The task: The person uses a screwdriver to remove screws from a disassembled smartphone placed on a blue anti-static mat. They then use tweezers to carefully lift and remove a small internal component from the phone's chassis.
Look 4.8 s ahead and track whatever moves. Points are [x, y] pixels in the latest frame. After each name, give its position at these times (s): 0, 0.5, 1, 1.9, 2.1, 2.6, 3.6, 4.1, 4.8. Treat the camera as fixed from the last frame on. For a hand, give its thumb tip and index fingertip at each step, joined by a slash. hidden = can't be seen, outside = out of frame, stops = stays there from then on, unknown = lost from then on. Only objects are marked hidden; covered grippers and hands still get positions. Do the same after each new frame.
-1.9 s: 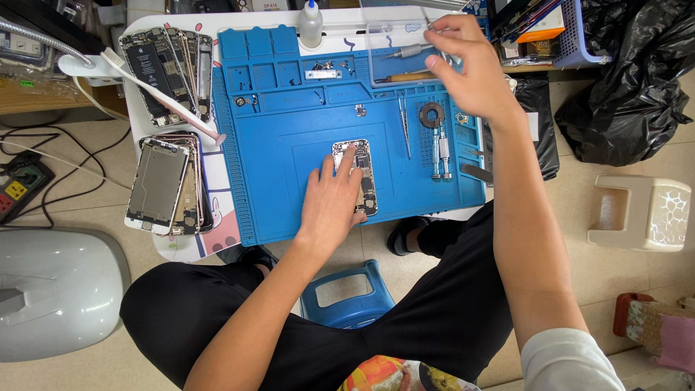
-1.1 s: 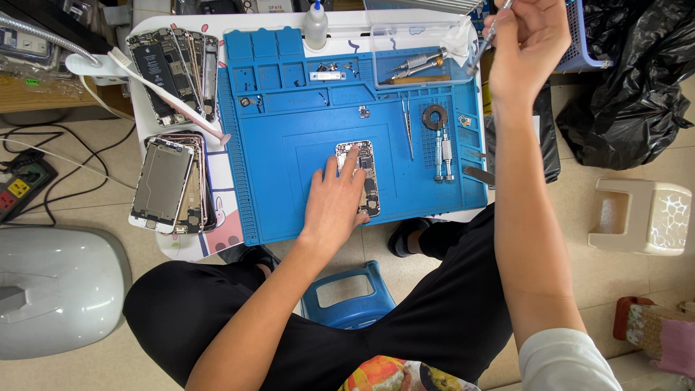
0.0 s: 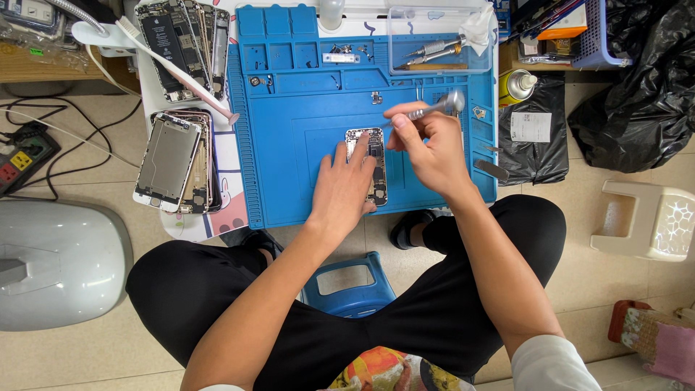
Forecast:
silver precision screwdriver: [426, 111] [415, 113] [401, 116] [393, 120] [391, 119] [384, 124] stops
right hand: [396, 118]/[387, 111] [403, 110]/[400, 116] [390, 114]/[390, 119] [379, 122]/[386, 109] [377, 123]/[384, 100] [375, 122]/[381, 119] [377, 125]/[381, 123] [377, 129]/[379, 121] [377, 135]/[376, 122]

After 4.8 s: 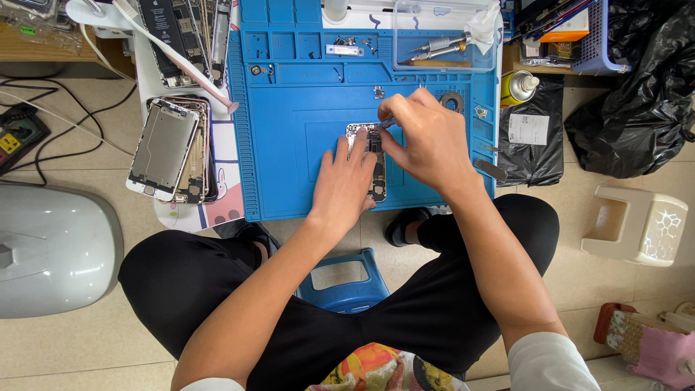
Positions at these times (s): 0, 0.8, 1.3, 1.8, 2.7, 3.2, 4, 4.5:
silver precision screwdriver: [389, 121] [389, 119] [390, 120] [391, 119] [400, 114] [400, 95] stops
left hand: [371, 206]/[368, 160] [371, 205]/[368, 160] [370, 206]/[368, 161] [371, 206]/[368, 161] [371, 206]/[367, 162] [379, 202]/[366, 159] [380, 164]/[350, 120] [385, 156]/[357, 112]
right hand: [379, 130]/[380, 116] [382, 128]/[380, 112] [380, 128]/[382, 108] [385, 123]/[381, 107] [391, 120]/[391, 101] [390, 98]/[408, 82] stops

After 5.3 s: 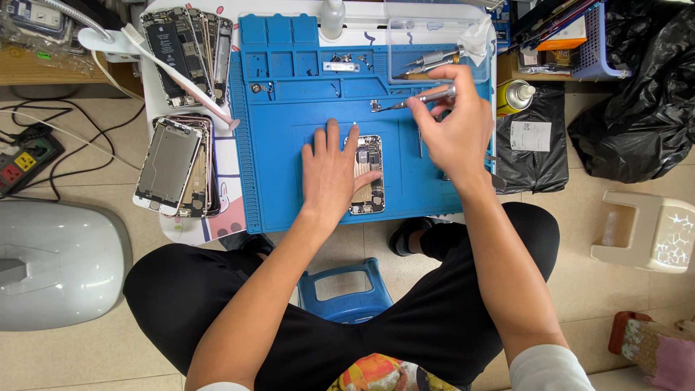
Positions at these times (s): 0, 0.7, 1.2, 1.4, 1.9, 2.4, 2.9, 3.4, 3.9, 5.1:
silver precision screwdriver: [424, 97] [474, 30] [444, 38] [430, 46] stops
metal tweezers: [420, 143] [420, 143] [420, 143] [420, 143] [420, 143] [425, 113] [402, 123] [413, 131] [383, 127] [381, 126]
left hand: [382, 173]/[352, 126] [382, 169]/[353, 120] [384, 167]/[352, 122] [384, 167]/[352, 121] [384, 168]/[351, 120] [378, 182]/[346, 134] [371, 185]/[346, 137] stops
right hand: [410, 99]/[430, 81] [472, 26]/[495, 14] [452, 30]/[468, 24] [445, 35]/[466, 23] [449, 62]/[447, 68] [420, 136]/[413, 130] [386, 166]/[396, 109] [400, 122]/[398, 127] [371, 130]/[374, 123] [369, 126]/[369, 122]

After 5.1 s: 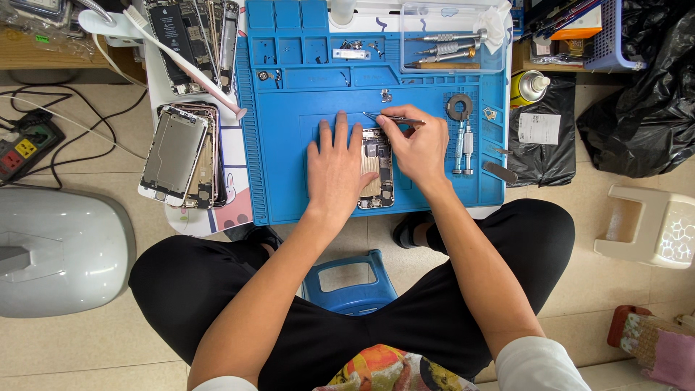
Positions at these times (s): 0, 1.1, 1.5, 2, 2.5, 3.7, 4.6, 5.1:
metal tweezers: [395, 118] [394, 113] [392, 111] [393, 110] [419, 107] [426, 134] stops
silver precision screwdriver: [468, 144] [468, 144] [468, 144] [468, 144] [468, 144] [468, 147] [478, 115] [419, 94]
left hand: [375, 178]/[357, 128] [375, 177]/[357, 128] [375, 177]/[357, 128] [375, 178]/[356, 127] [375, 178]/[356, 126] [394, 206]/[378, 137] [392, 202]/[376, 135] [392, 199]/[374, 135]
right hand: [381, 118]/[380, 113] [382, 110]/[382, 105] [381, 108]/[381, 105] [383, 107]/[380, 105] [406, 103]/[403, 97] [473, 139]/[479, 153] [471, 122]/[476, 111] [404, 98]/[414, 95]

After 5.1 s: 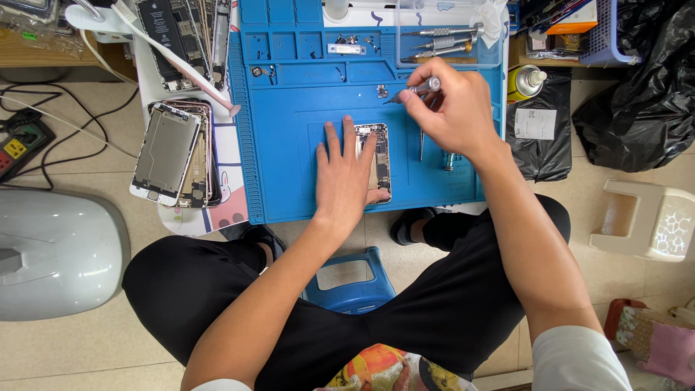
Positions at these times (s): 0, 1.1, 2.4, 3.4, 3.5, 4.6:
silver precision screwdriver: [417, 90] [393, 113] [383, 114] [387, 113] [384, 115] [392, 113]
right hand: [402, 94]/[412, 91] [380, 114]/[388, 110] [376, 113]/[379, 111] [377, 119]/[382, 107] [376, 123]/[378, 111] [386, 121]/[386, 107]

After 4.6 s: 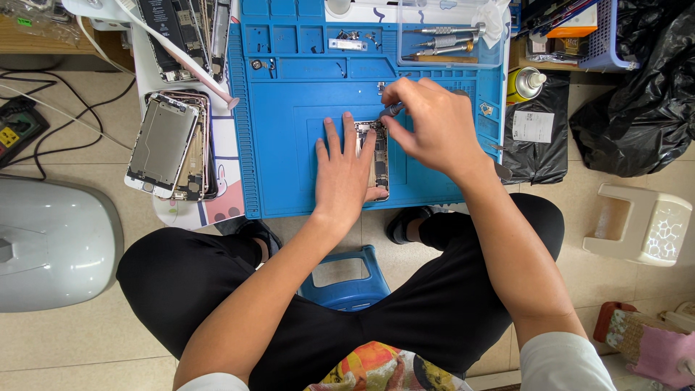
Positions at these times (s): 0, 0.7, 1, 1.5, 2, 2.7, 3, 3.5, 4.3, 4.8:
silver precision screwdriver: [393, 110] [475, 34] [461, 31] [476, 25] [480, 129] [471, 131] [471, 143] [466, 127] hidden hidden
blue and silver precision screwdriver: hidden [452, 142] [452, 142] [452, 142] [452, 142] [452, 142] [452, 142] [453, 145] [403, 116] [395, 106]
right hand: [387, 118]/[387, 104] [457, 35]/[466, 21] [453, 34]/[456, 22] [483, 30]/[477, 7] [479, 136]/[483, 126] [471, 135]/[474, 127] [471, 136]/[477, 125] [455, 141]/[461, 159] [387, 120]/[386, 110] [383, 112]/[386, 108]

